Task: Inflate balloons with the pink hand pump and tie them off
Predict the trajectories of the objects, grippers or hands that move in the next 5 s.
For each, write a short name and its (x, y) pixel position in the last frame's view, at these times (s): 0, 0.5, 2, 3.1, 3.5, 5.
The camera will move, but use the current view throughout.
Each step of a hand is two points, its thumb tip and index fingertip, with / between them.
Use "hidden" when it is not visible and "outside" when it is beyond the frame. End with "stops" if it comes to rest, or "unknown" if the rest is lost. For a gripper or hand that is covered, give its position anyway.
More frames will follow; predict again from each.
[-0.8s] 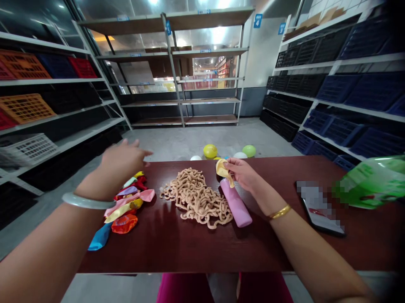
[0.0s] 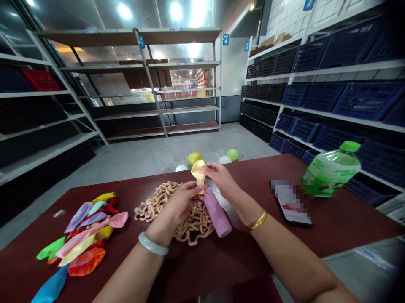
pale yellow balloon: (199, 172) (145, 178) (153, 172) (151, 170) (148, 174) (96, 173)
pink hand pump: (215, 210) (212, 190) (193, 197) (193, 198) (191, 200) (168, 193)
left hand: (205, 185)/(204, 184) (146, 175)/(149, 171) (152, 171)/(169, 169) (147, 171)/(165, 167) (159, 173)/(165, 176) (132, 173)/(132, 177)
right hand: (202, 168)/(204, 170) (203, 191)/(207, 180) (186, 203)/(185, 190) (186, 204)/(181, 190) (185, 206)/(182, 193) (184, 198)/(179, 184)

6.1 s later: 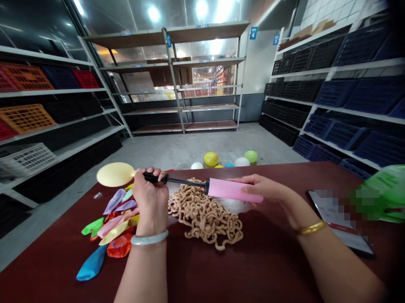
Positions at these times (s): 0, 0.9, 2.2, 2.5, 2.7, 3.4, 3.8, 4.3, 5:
pale yellow balloon: (116, 174) (137, 166) (108, 172) (103, 172) (119, 163) (77, 170) (141, 161) (107, 169) (137, 161)
pink hand pump: (215, 188) (213, 189) (219, 188) (216, 189) (206, 191) (217, 191) (217, 185) (209, 185) (212, 186)
left hand: (148, 167)/(144, 172) (168, 168)/(165, 171) (153, 167)/(148, 172) (152, 166)/(149, 171) (166, 166)/(165, 171) (142, 166)/(138, 171) (181, 164)/(178, 169) (156, 166)/(150, 168) (182, 167)/(180, 171)
right hand: (239, 190)/(227, 181) (228, 193)/(217, 182) (243, 190)/(228, 185) (238, 195)/(224, 185) (222, 198)/(210, 184) (241, 193)/(226, 185) (231, 189)/(221, 180) (231, 192)/(226, 190) (225, 195)/(223, 189)

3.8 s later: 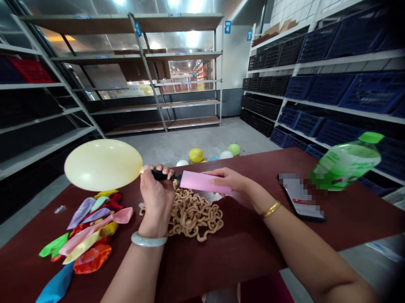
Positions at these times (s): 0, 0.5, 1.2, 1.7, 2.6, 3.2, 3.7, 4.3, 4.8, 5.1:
pale yellow balloon: (104, 165) (58, 178) (98, 165) (56, 182) (88, 151) (105, 167) (71, 151) (96, 175) (77, 164) (39, 185)
left hand: (154, 164)/(151, 169) (125, 168)/(118, 172) (155, 167)/(153, 171) (129, 170)/(124, 173) (151, 164)/(148, 169) (157, 167)/(155, 172) (146, 167)/(143, 171) (162, 170)/(159, 174) (148, 167)/(145, 171) (129, 168)/(127, 173)
right hand: (209, 183)/(200, 175) (209, 186)/(206, 185) (204, 189)/(203, 184) (202, 194)/(207, 180) (196, 197)/(202, 184) (203, 197)/(208, 185) (197, 200)/(203, 185) (203, 197)/(208, 183) (202, 197)/(207, 184) (207, 196)/(210, 185)

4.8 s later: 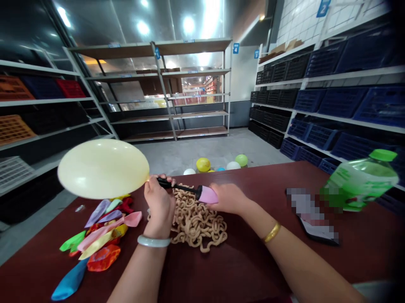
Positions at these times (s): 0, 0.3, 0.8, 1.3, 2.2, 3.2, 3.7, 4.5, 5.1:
pale yellow balloon: (104, 169) (74, 185) (130, 166) (85, 168) (130, 159) (120, 163) (145, 158) (157, 155) (154, 155)
pink hand pump: (205, 194) (205, 194) (207, 197) (204, 197) (206, 198) (221, 201) (223, 217) (222, 224) (222, 224)
piece of tan rope: hidden hidden hidden hidden hidden hidden hidden (202, 206) (208, 191)
left hand: (159, 174)/(157, 178) (143, 174)/(141, 178) (178, 177)/(179, 182) (150, 174)/(149, 179) (178, 178)/(179, 181) (160, 175)/(163, 181) (181, 175)/(183, 182) stops
right hand: (207, 206)/(212, 194) (212, 205)/(216, 194) (207, 208)/(212, 195) (208, 208)/(212, 196) (204, 210)/(210, 197) (210, 203)/(221, 199) (210, 211)/(222, 206) (198, 202)/(199, 202) (207, 176)/(208, 178)

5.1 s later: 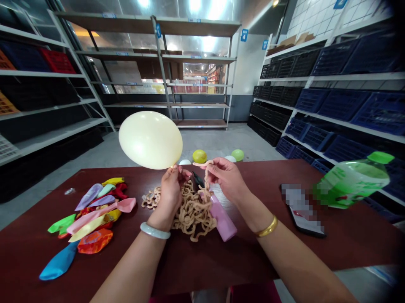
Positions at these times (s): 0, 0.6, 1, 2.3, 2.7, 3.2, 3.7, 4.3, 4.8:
pale yellow balloon: (151, 140) (156, 141) (172, 139) (177, 144) (167, 144) (182, 144) (168, 139) (171, 137) (181, 137)
piece of tan rope: (206, 181) (190, 185) (188, 175) (186, 172) (181, 172) (184, 171) (182, 175) (184, 177) (188, 176)
left hand: (180, 164)/(181, 172) (180, 165)/(180, 172) (190, 168)/(186, 177) (190, 169)/(183, 178) (187, 171)/(181, 177) (186, 166)/(184, 175) (186, 167)/(187, 170) (188, 173)/(190, 174) (189, 174)/(188, 181)
right hand: (206, 166)/(206, 168) (191, 174)/(189, 180) (188, 172)/(191, 174) (189, 174)/(186, 179) (182, 175)/(181, 176) (190, 171)/(190, 177) (187, 174)/(184, 177) (187, 170)/(185, 172) (191, 171)/(190, 177)

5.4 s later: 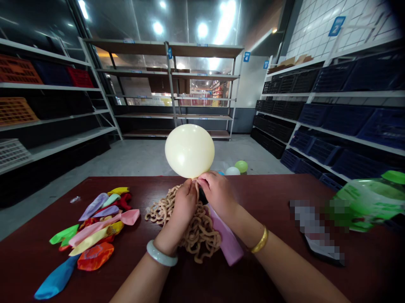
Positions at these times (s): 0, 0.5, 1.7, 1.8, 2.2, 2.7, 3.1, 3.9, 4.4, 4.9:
pale yellow balloon: (190, 151) (188, 149) (180, 145) (176, 147) (179, 150) (174, 152) (168, 163) (164, 161) (165, 159) (164, 154)
piece of tan rope: (196, 185) (197, 186) (196, 182) (196, 182) (201, 185) (195, 178) (191, 181) (185, 185) (187, 186) (181, 188)
left hand: (198, 181)/(200, 188) (197, 183)/(199, 190) (195, 181)/(199, 181) (196, 181)/(200, 183) (204, 182)/(204, 189) (198, 180)/(195, 185) (194, 178)/(190, 179) (185, 183)/(185, 184) (189, 181)/(189, 183) (184, 180)/(184, 180)
right hand: (200, 179)/(198, 183) (198, 181)/(197, 182) (196, 181)/(198, 180) (196, 181)/(197, 179) (204, 173)/(205, 177) (203, 172)/(204, 175) (192, 186)/(191, 189) (192, 195)/(192, 201) (191, 196)/(191, 202) (184, 208)/(190, 216)

